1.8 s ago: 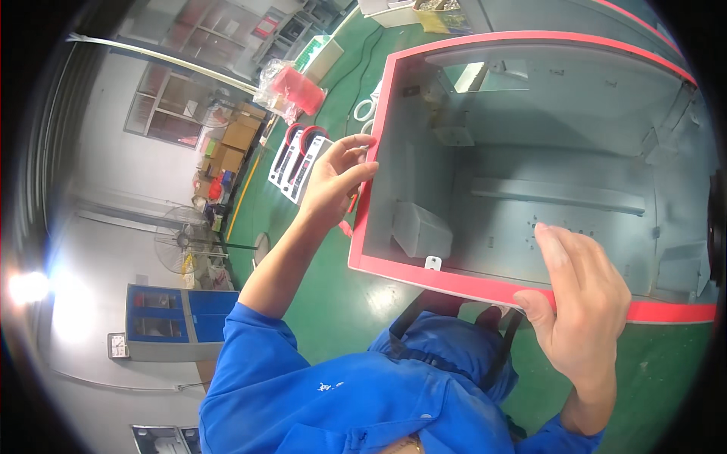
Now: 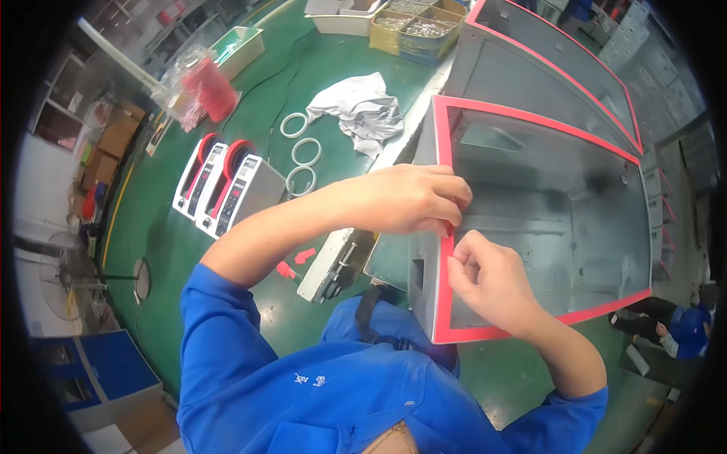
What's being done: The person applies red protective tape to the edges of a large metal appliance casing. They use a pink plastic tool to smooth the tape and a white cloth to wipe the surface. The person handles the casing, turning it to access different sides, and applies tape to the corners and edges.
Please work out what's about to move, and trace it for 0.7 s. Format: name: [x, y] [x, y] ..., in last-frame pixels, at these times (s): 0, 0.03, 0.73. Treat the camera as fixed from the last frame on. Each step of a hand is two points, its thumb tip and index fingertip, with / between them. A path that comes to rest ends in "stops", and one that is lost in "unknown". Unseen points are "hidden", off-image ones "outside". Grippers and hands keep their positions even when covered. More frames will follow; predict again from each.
right hand: [455, 265]/[466, 264] [454, 265]/[466, 264] [460, 247]/[453, 246]

